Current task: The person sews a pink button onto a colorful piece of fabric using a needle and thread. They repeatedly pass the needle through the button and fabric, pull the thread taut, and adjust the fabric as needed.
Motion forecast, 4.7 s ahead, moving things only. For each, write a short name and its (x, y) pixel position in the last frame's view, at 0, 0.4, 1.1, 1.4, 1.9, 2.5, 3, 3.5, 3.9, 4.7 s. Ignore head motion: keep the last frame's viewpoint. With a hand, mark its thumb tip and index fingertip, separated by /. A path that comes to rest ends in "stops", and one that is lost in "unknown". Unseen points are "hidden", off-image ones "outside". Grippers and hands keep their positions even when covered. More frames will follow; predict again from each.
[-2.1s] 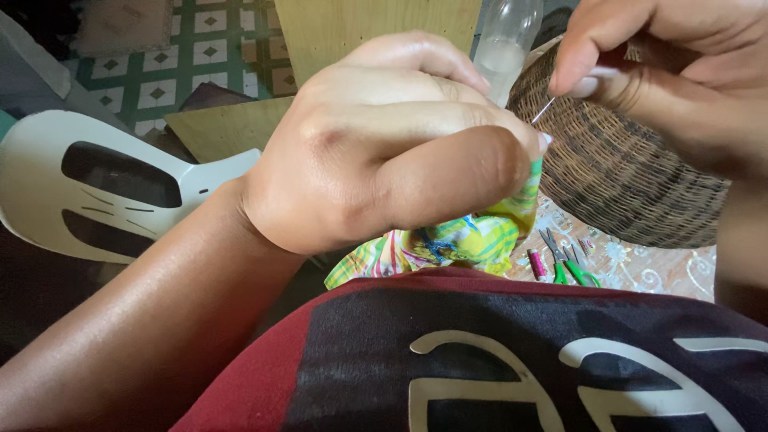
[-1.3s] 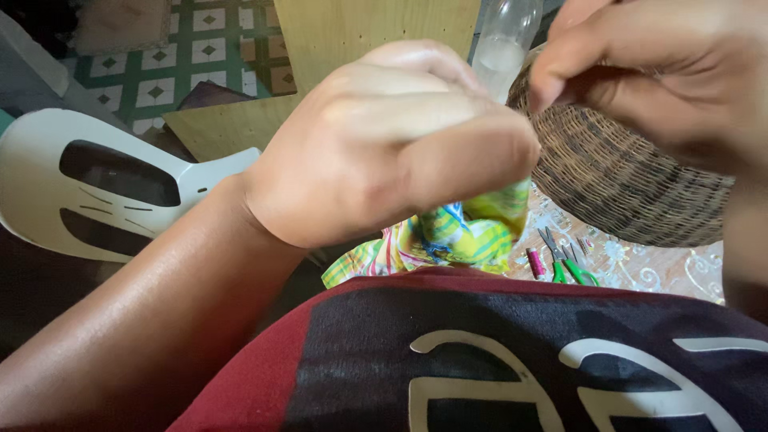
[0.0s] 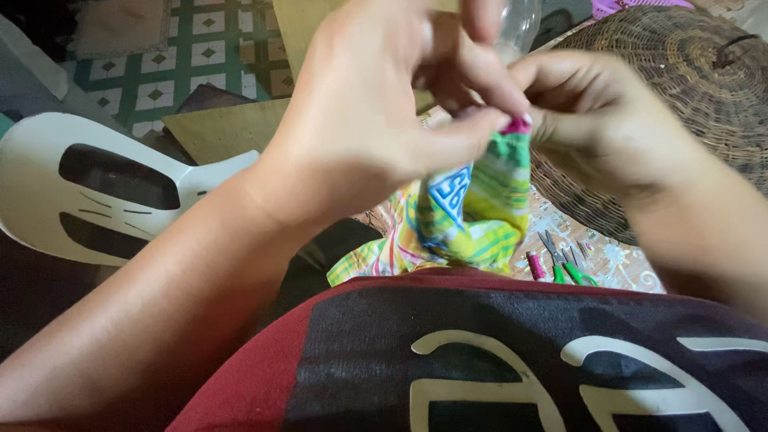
colorful plaid fabric: (462, 216) (450, 251) (455, 239) (455, 217) (447, 206) (443, 207) (437, 208) (434, 214) (428, 223) (449, 222)
pink button: (516, 125) (514, 129) (510, 138) (508, 142) (484, 107) (477, 102) (469, 114) (462, 124) (452, 149) (462, 151)
left hand: (488, 121)/(475, 57) (468, 202)/(517, 182) (482, 181)/(510, 157) (487, 127)/(498, 75) (465, 103)/(445, 7) (451, 103)/(427, 13) (453, 105)/(429, 16) (443, 123)/(429, 36) (438, 145)/(433, 61) (455, 142)/(456, 73)
right hand: (517, 118)/(497, 105) (543, 112)/(543, 101) (536, 118)/(526, 108) (521, 128)/(515, 117) (503, 122)/(511, 62) (542, 53)/(547, 56) (482, 115)/(491, 100) (600, 6)/(603, 40) (631, 12)/(629, 26) (498, 165)/(488, 166)

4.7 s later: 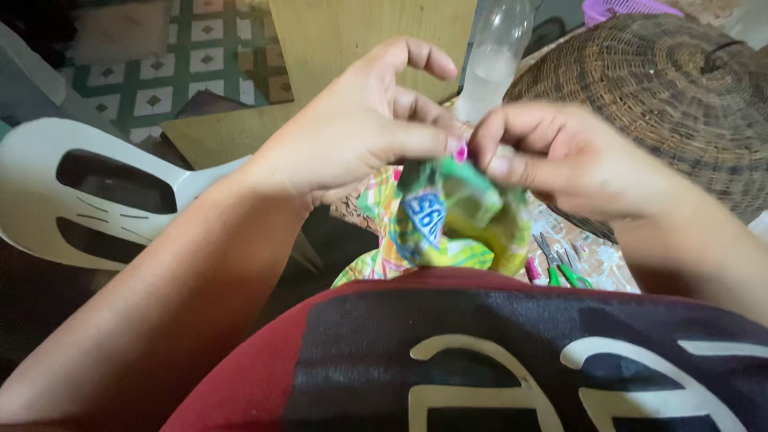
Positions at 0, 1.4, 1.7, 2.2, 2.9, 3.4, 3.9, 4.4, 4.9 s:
colorful plaid fabric: (446, 222) (456, 212) (457, 220) (455, 228) (444, 203) (446, 206) (443, 215) (443, 213) (430, 216)
pink button: (460, 151) (464, 132) (464, 130) (464, 122) (463, 111) (474, 114) (485, 147) (482, 141) (473, 143)
sewing needle with pink thread: hidden hidden hidden hidden (478, 116) (467, 120) (455, 125) hidden hidden
left hand: (452, 142)/(453, 73) (449, 140)/(432, 126) (456, 139)/(435, 127) (461, 133)/(440, 126) (448, 114)/(444, 118) (462, 118)/(454, 122) (473, 153)/(478, 136) (460, 145)/(471, 129) (453, 144)/(466, 132)
right hand: (496, 165)/(485, 166) (497, 146)/(493, 144) (486, 145)/(493, 135) (470, 141)/(486, 128) (492, 130)/(487, 118) (485, 122)/(492, 113) (502, 120)/(469, 126) (626, 19)/(615, 48) outside/(651, 21)

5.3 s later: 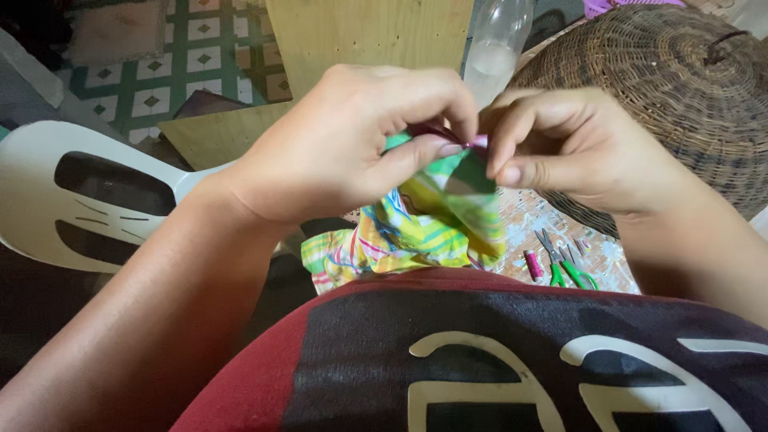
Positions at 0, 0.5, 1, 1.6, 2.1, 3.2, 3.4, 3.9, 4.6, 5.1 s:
colorful plaid fabric: (432, 214) (443, 205) (429, 211) (430, 209) (427, 212) (430, 216) (427, 217) (415, 219) (408, 225) (410, 223)
pink button: hidden hidden hidden (489, 124) (491, 127) (479, 152) (474, 151) (460, 154) (445, 158) (447, 152)
sewing needle with pink thread: hidden (487, 176) (492, 147) (499, 110) (506, 111) hidden hidden hidden hidden (476, 145)
left hand: (449, 151)/(465, 130) (466, 127)/(469, 98) (443, 130)/(460, 128) (435, 129)/(454, 129) (435, 137)/(456, 131) (466, 150)/(478, 137) (467, 150)/(461, 127) (442, 142)/(431, 116) (437, 155)/(426, 134) (436, 152)/(427, 130)
right hand: (498, 179)/(494, 168) (504, 165)/(505, 154) (552, 97)/(566, 85) (517, 111)/(515, 102) (524, 108)/(526, 96) (494, 147)/(486, 136) (489, 148)/(478, 138) (460, 147)/(461, 132) (640, 30)/(638, 44) (492, 154)/(487, 148)

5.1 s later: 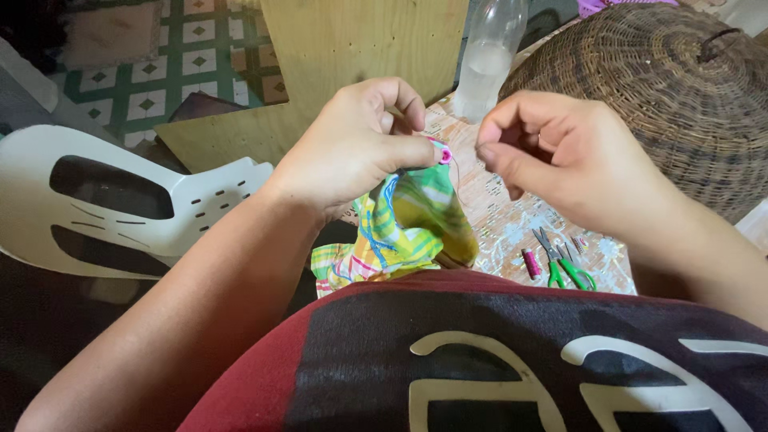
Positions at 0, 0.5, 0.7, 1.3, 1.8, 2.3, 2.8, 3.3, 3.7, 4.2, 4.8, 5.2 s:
colorful plaid fabric: (408, 226) (407, 226) (406, 227) (407, 221) (409, 233) (409, 226) (431, 223) (434, 216) (435, 214) (426, 209) (423, 223) (424, 228)
pink button: (444, 155) (443, 155) (444, 153) (439, 143) (449, 140) (462, 136) (481, 131) (486, 127) (489, 135) (457, 135) (474, 161) hidden
sewing needle with pink thread: (473, 148) (461, 156) (461, 153) (450, 146) hidden hidden hidden (488, 108) (509, 95) hidden hidden hidden
left hand: (433, 155)/(424, 133) (434, 153)/(429, 134) (434, 151)/(428, 134) (428, 145)/(432, 134) (429, 140)/(437, 125) (436, 125)/(443, 112) (422, 146)/(444, 148) (465, 129)/(483, 100) (464, 133)/(475, 122) (445, 133)/(459, 125) (467, 159)/(481, 150) (458, 145)/(473, 156)
right hand: (489, 157)/(484, 151) (487, 164)/(479, 144) (483, 159)/(478, 139) (474, 156)/(472, 139) (450, 149)/(453, 135) (458, 136)/(470, 132) (499, 111)/(481, 113) (498, 90)/(467, 93) (527, 63)/(506, 83) (561, 65)/(563, 78) (553, 56)/(554, 62) (551, 74)/(549, 70)

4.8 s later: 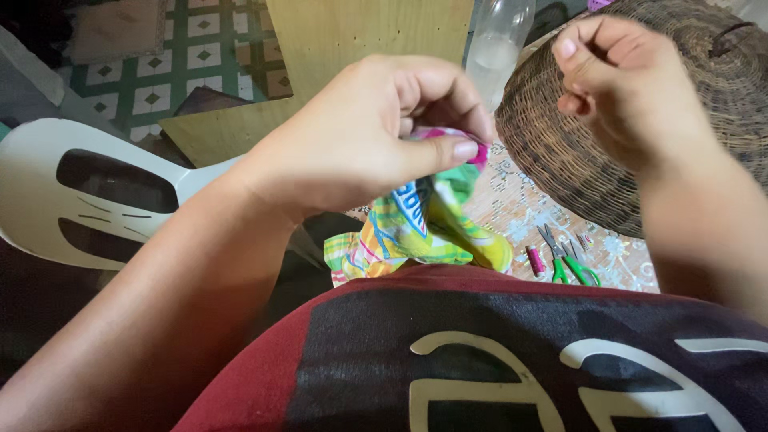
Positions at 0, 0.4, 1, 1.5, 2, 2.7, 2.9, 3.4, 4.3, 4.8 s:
colorful plaid fabric: (426, 218) (426, 223) (431, 228) (431, 228) (425, 226) (403, 226) (396, 226) (404, 223) (436, 194) (435, 199)
sewing needle with pink thread: hidden hidden (515, 117) (517, 118) (491, 111) (449, 100) (451, 107) (472, 95) (519, 68) (500, 88)
left hand: (471, 153)/(485, 144) (461, 138)/(477, 150) (461, 161)/(484, 155) (474, 159)/(483, 157) (452, 152)/(481, 142) (455, 141)/(401, 112) (458, 147)/(402, 115) (458, 147)/(449, 141) (463, 91)/(453, 96) (465, 97)/(459, 103)
right hand: (560, 47)/(561, 54) (558, 65)/(556, 61) (534, 111)/(535, 103) (534, 112)/(539, 104) (532, 120)/(512, 116) (498, 104)/(485, 79) (480, 111)/(471, 93) (457, 113)/(457, 120) (532, 68)/(537, 66) (518, 79)/(520, 66)

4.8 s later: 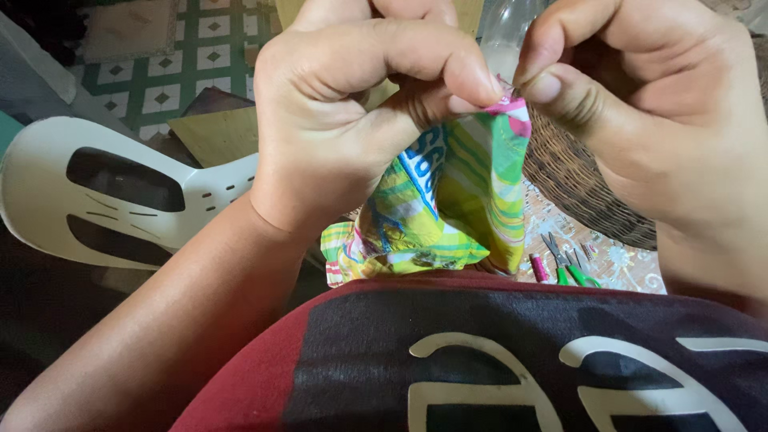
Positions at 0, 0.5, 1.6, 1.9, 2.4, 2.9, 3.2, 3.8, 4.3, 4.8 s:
colorful plaid fabric: (444, 198) (444, 198) (430, 210) (421, 215) (421, 211) (405, 212) (398, 219) (425, 210) stops
sewing needle with pink thread: (511, 91) (506, 88) hidden hidden hidden hidden hidden (480, 125) (475, 116) hidden
left hand: (476, 99)/(471, 104) (476, 96)/(471, 98) (454, 115)/(469, 113) (436, 125)/(456, 128) (430, 118)/(450, 126) (394, 131)/(417, 139) (394, 133)/(419, 138) (408, 124)/(446, 134) (423, 110)/(444, 123) (428, 103)/(443, 111)
right hand: (529, 82)/(532, 70) (527, 88)/(532, 82) (553, 35)/(529, 55) outside/(628, 2) outside/(712, 12) (692, 9)/(697, 38) outside/(692, 14) (506, 124)/(498, 109) (513, 121)/(506, 109) (508, 127)/(507, 114)

